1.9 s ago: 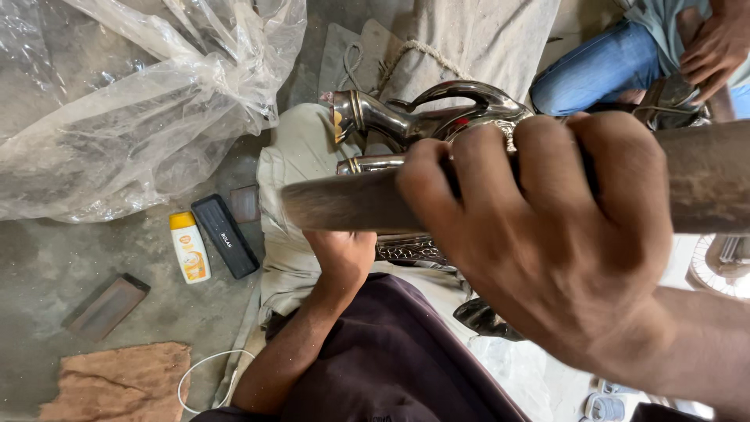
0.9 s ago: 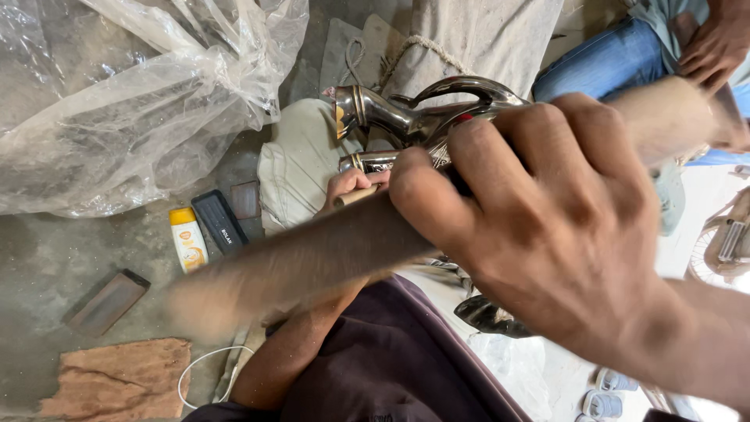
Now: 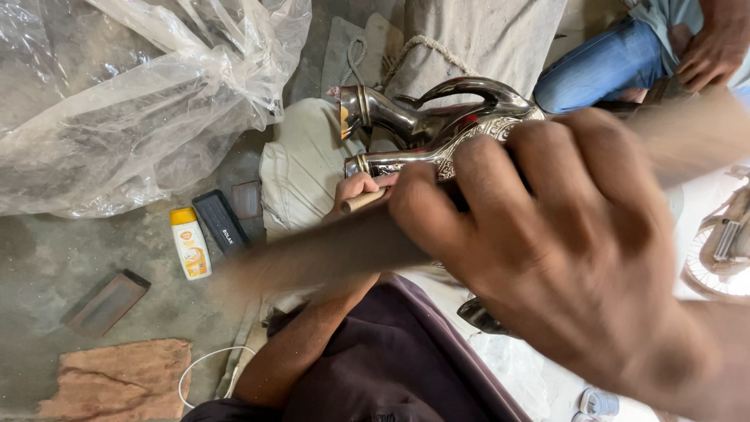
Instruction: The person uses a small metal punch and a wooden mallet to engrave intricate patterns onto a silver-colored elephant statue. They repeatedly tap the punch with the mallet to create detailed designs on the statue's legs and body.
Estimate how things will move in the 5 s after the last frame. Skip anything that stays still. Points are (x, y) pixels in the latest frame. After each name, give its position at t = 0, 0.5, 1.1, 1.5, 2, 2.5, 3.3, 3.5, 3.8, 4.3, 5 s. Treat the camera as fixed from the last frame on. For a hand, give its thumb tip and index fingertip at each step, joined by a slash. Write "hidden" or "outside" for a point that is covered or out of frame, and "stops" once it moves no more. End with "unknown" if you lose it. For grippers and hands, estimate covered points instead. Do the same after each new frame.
wooden mallet: (504, 205) (554, 207) (469, 204) (480, 216) (461, 217) (517, 207) (551, 234) (552, 247) (522, 233) (523, 209) (537, 221)
small metal punch: (367, 199) (368, 202) (369, 206) (369, 208) (377, 205) (382, 206) (235, 222) (257, 223) (281, 225) (295, 238) (327, 243)
left hand: (408, 221)/(394, 207) (370, 202)/(391, 191) (397, 215)/(388, 211) (404, 206)/(398, 197) (411, 213)/(392, 191) (422, 209)/(400, 197) (260, 207)/(228, 208) (287, 209)/(258, 212) (310, 220)/(282, 212) (318, 236)/(292, 225) (354, 244)/(333, 230)
right hand: (431, 177)/(439, 170) (444, 185)/(454, 176) (437, 184)/(449, 178) (404, 185)/(413, 175) (414, 212)/(431, 193) (424, 187)/(438, 167) (548, 263)/(575, 242) (529, 277)/(553, 260) (516, 267)/(546, 247) (514, 253)/(551, 226) (516, 257)/(557, 234)

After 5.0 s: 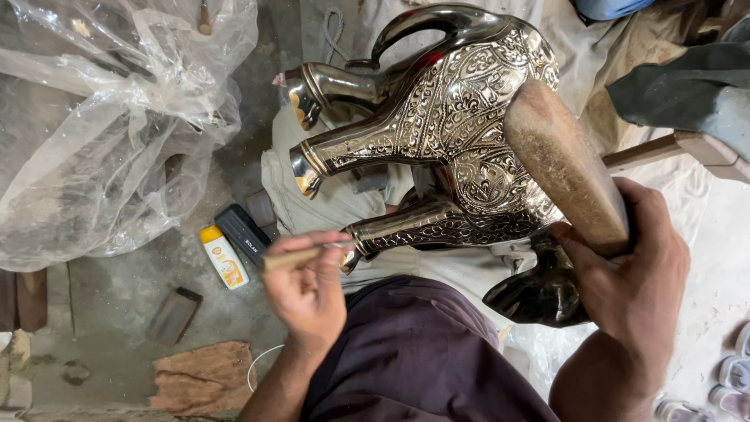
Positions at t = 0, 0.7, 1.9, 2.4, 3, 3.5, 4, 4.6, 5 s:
wooden mallet: (574, 176) (571, 180) (572, 184) (572, 186) (569, 187) (565, 183) (576, 180) (560, 138) (576, 142)
small metal punch: (305, 254) (391, 257) (389, 257) (387, 258) (387, 257) (309, 203) (375, 116) (385, 124) (392, 129)
left hand: (336, 250)/(309, 240) (417, 251)/(391, 243) (415, 253)/(391, 242) (416, 253)/(391, 243) (415, 255)/(392, 243) (348, 199)/(331, 188) (407, 136)/(388, 103) (434, 149)/(429, 118) (420, 152)/(407, 117)
right hand: (552, 228)/(607, 187) (554, 229)/(610, 184) (554, 234)/(609, 188) (553, 234)/(609, 188) (551, 234)/(607, 188) (552, 232)/(607, 188) (554, 231)/(612, 187) (671, 184)/(680, 126) (647, 181)/(672, 122)

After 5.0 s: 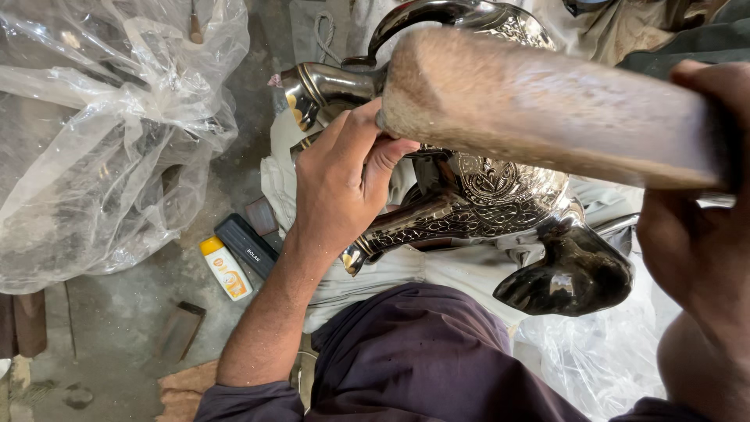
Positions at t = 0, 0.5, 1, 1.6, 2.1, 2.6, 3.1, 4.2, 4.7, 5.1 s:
wooden mallet: (574, 115) (484, 121) (424, 130) (465, 152) (622, 135) (627, 132) (601, 144) (617, 127) (621, 122) (719, 157)
small metal punch: (382, 121) hidden hidden (265, 197) (276, 238) (285, 234) (288, 231) (296, 231) (308, 215) (388, 134)
left hand: (413, 141)/(396, 106) (391, 156)/(380, 147) (386, 177)/(379, 177) (334, 191)/(298, 180) (305, 233)/(274, 227) (316, 231)/(287, 224) (320, 228)/(293, 223) (325, 227)/(296, 220) (341, 208)/(310, 194) (414, 144)/(396, 113)
right hand: (652, 149)/(675, 83) (596, 144)/(599, 42) (532, 141)/(452, 57) (609, 146)/(562, 75) (636, 180)/(678, 151) (595, 191)/(644, 158) (584, 195)/(636, 156) (577, 190)/(628, 145) (577, 184)/(630, 146) (651, 187)/(665, 170)

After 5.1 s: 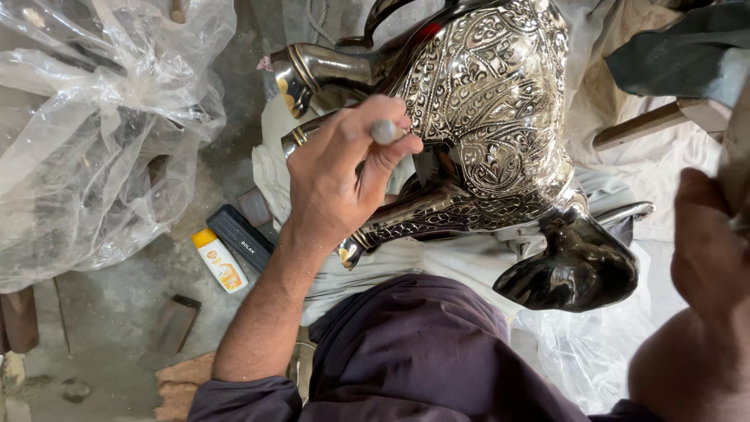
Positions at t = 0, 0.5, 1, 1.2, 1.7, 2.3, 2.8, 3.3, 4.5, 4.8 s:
wooden mallet: (738, 158) (588, 138) outside (724, 104) (630, 89) (630, 126) (703, 145) (687, 140) (643, 148) (609, 153)
small metal punch: (389, 131) (399, 141) (408, 150) (412, 152) (408, 151) (405, 142) (402, 134) hidden hidden hidden
left hand: (417, 142)/(398, 109) (408, 171)/(397, 124) (413, 164)/(411, 141) (419, 156)/(423, 131) (417, 155)/(418, 132) (429, 157)/(428, 125) (427, 150)/(412, 127) (421, 156)/(404, 133) (418, 164)/(404, 150) (412, 154)/(405, 148)
right hand: (664, 188)/(680, 171) (701, 141)/(698, 74) (693, 158)/(689, 79) (682, 150)/(695, 59) (664, 124)/(661, 79) (675, 116)/(694, 82) (682, 158)/(737, 78) (608, 134)/(633, 90) (625, 146)/(648, 94) (617, 167)/(638, 104)

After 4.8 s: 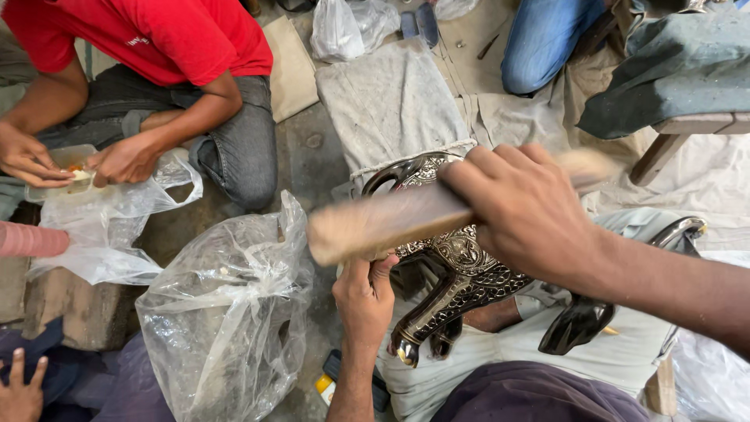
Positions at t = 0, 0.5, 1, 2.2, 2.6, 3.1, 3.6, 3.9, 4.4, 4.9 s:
wooden mallet: (463, 206) (480, 215) (472, 203) (546, 214) (532, 211) (530, 211) (528, 212) (528, 212) (513, 213) (499, 208)
small metal punch: hidden hidden hidden (314, 338) (316, 354) (324, 347) (328, 344) (324, 337) (357, 271) hidden
left hand: (389, 257)/(385, 255) (372, 255)/(368, 253) (390, 255)/(383, 252) (328, 332)/(310, 328) (331, 346)/(314, 345) (338, 340)/(320, 338) (341, 338)/(324, 336) (340, 330)/(322, 327) (374, 268)/(355, 263) (367, 269)/(362, 249)
right hand: (478, 209)/(453, 179) (502, 222)/(465, 181) (486, 203)/(462, 168) (559, 228)/(533, 188) (551, 232)/(532, 186) (549, 232)/(530, 186) (545, 230)/(528, 186) (547, 231)/(527, 186) (531, 220)/(499, 183) (484, 201)/(465, 187)

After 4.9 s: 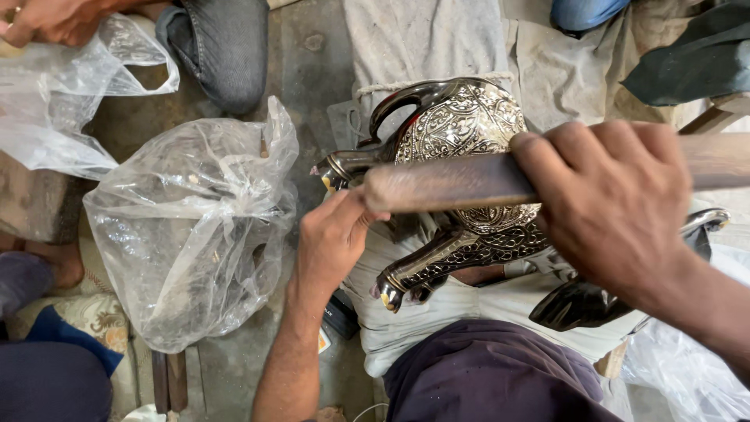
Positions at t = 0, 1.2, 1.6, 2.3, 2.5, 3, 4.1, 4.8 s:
wooden mallet: (557, 173) (554, 175) (518, 149) (557, 176) (556, 175) (524, 174) (554, 174) (558, 179)
small metal punch: hidden hidden (381, 197) hidden hidden hidden (328, 197) (366, 199)
left hand: (372, 212)/(371, 189) (385, 211)/(383, 185) (381, 211)/(380, 185) (384, 211)/(378, 184) (381, 213)/(380, 185) (380, 212)/(376, 189) (345, 200)/(331, 188) (391, 212)/(387, 192)
right hand: (538, 161)/(523, 140) (546, 171)/(530, 136) (547, 176)/(531, 137) (549, 174)/(538, 147) (558, 175)/(541, 149) (549, 179)/(541, 146) (586, 201)/(578, 142) (567, 189)/(550, 143)

